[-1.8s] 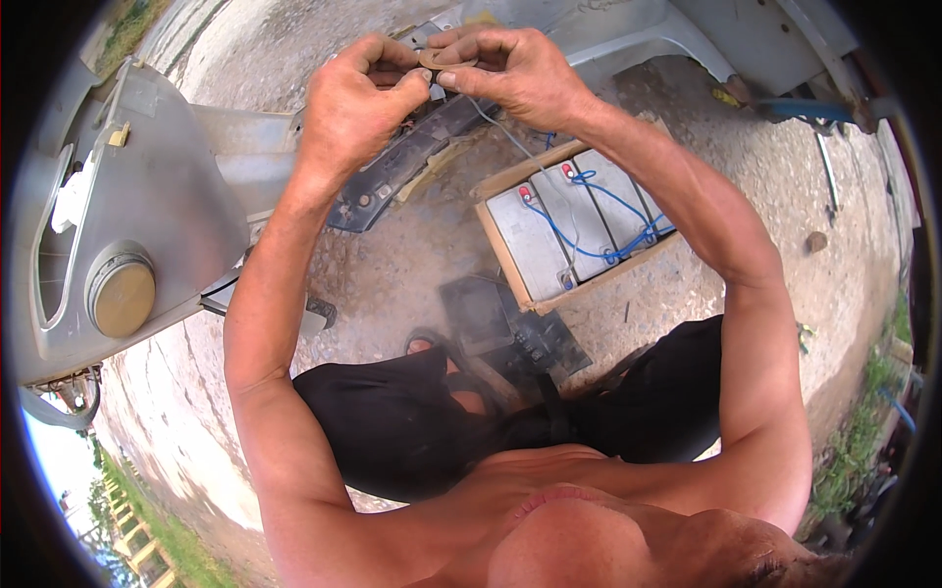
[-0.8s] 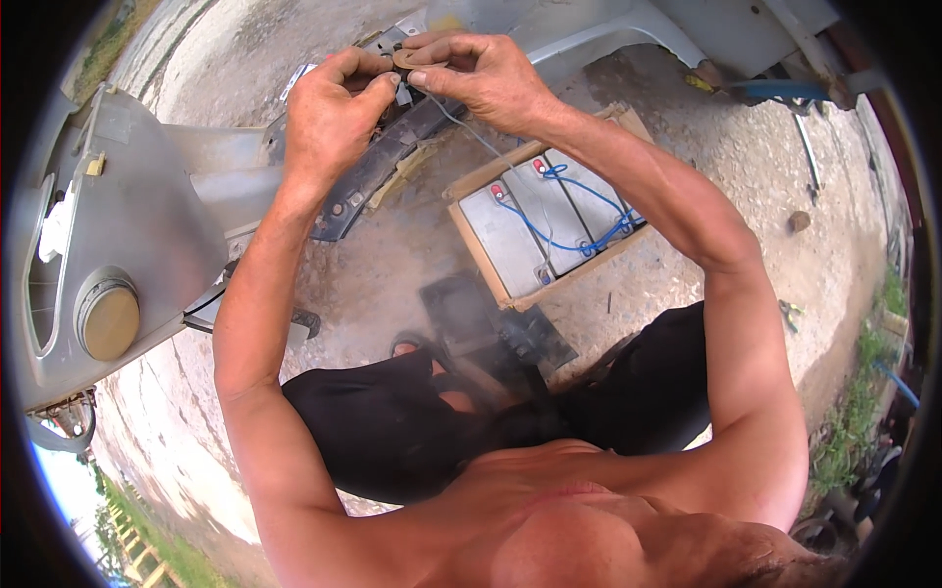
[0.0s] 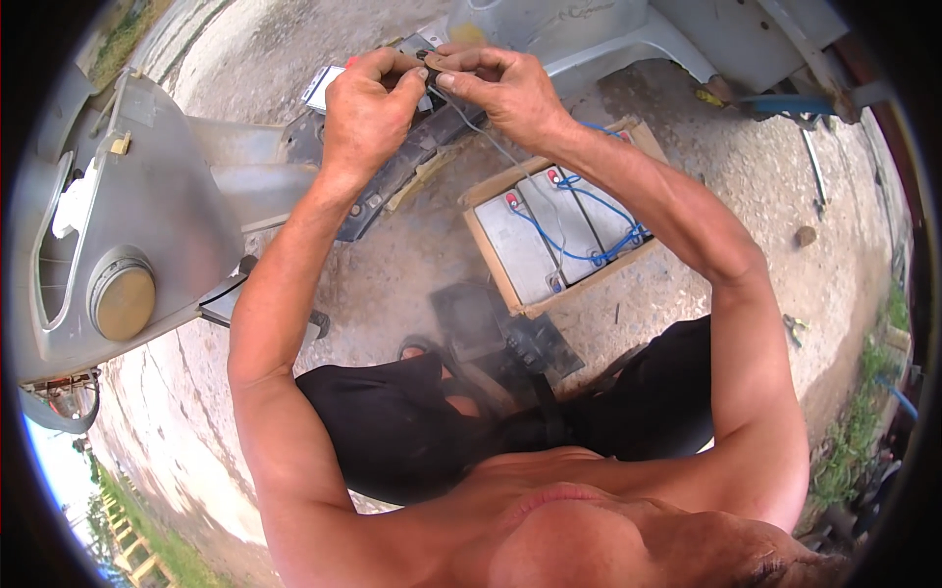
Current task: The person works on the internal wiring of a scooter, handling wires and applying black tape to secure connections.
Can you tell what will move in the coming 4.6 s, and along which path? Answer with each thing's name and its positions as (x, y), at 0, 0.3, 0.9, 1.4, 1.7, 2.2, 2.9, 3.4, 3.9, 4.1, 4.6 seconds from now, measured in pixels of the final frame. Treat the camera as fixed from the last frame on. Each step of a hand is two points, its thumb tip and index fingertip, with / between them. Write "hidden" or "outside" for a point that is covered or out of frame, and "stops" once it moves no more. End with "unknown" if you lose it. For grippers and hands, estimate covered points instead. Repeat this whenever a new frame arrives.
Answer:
roll of black tape: (437, 62) (439, 61) (441, 61) (427, 75) (443, 40) (369, 53) (397, 88) (402, 92) (401, 95) (400, 94) (414, 108)
grey wire: (471, 125) (473, 124) (475, 124) (474, 126) (473, 123) (475, 125) (486, 129) stops
left hand: (421, 72)/(418, 67) (411, 63)/(413, 61) (423, 72)/(413, 70) (382, 64)/(372, 63) (381, 53)/(395, 66) (370, 68)/(375, 67) (396, 108)/(387, 95) (396, 113)/(395, 95) (393, 120)/(395, 99) (393, 118)/(395, 97) (406, 131)/(405, 108)
right hand: (440, 79)/(438, 73) (448, 65)/(440, 66) (445, 84)/(439, 66) (444, 86)/(432, 81) (455, 47)/(448, 46) (436, 77)/(430, 53) (445, 96)/(435, 66) (432, 103)/(427, 76) (433, 106)/(426, 86) (433, 106)/(434, 95) (420, 89)/(430, 95)

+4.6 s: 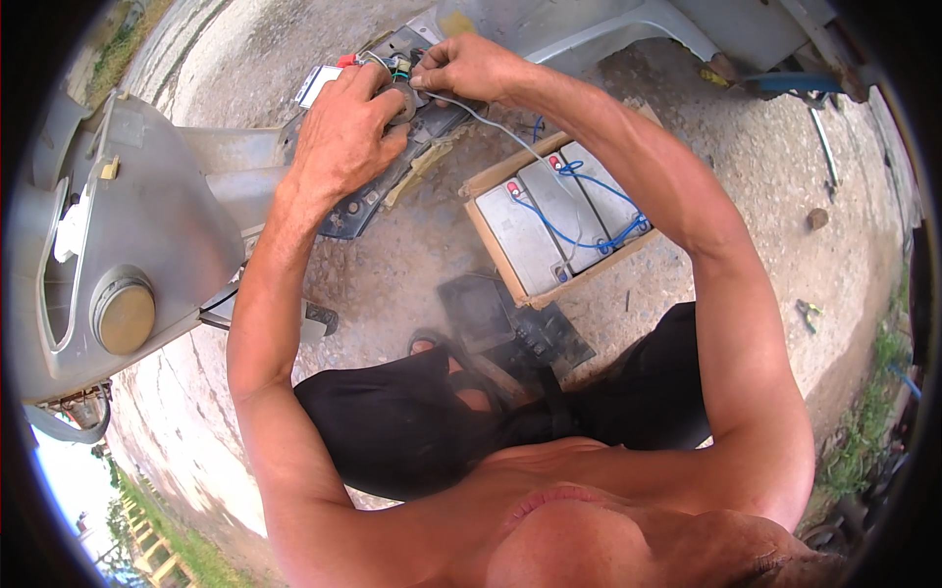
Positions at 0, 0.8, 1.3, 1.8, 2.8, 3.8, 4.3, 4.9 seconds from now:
roll of black tape: (402, 103) (392, 88) (387, 80) (422, 68) (410, 88) (423, 92) (406, 90) (393, 68)
grey wire: (481, 119) (502, 110) (519, 137) (528, 138) (487, 112) (526, 134) (419, 73) (423, 83)
left hand: (396, 128)/(393, 104) (435, 117)/(424, 89) (407, 86)/(382, 59) (387, 95)/(404, 55) (401, 111)/(408, 83) (424, 113)/(404, 79) (409, 97)/(386, 84) (380, 82)/(402, 43)
right hand: (409, 83)/(420, 88) (415, 80)/(425, 75) (403, 87)/(404, 77) (421, 86)/(421, 74) (421, 67)/(421, 74) (426, 79)/(414, 64) (413, 91)/(412, 63) (418, 87)/(405, 66)

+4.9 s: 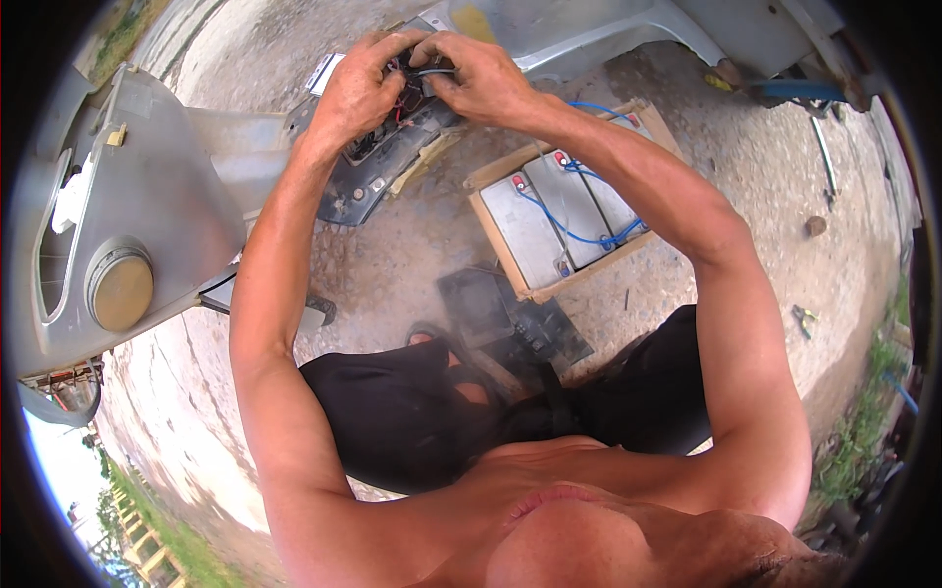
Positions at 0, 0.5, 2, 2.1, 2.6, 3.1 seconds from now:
roll of black tape: (408, 56) (369, 57) (459, 133) (612, 312) (537, 227) (537, 225)
grey wire: (436, 72) (530, 140) (514, 132) (510, 131) (523, 126) (519, 121)
left hand: (393, 69)/(417, 32) (382, 64)/(376, 44) (517, 181)/(473, 157) (595, 294)/(566, 253) (529, 247)/(544, 200) (408, 124)/(403, 113)
right hand: (430, 76)/(419, 54) (418, 68)/(426, 50) (414, 63)/(413, 69) (414, 57)/(416, 63) (409, 59)/(424, 71) (420, 48)/(419, 59)

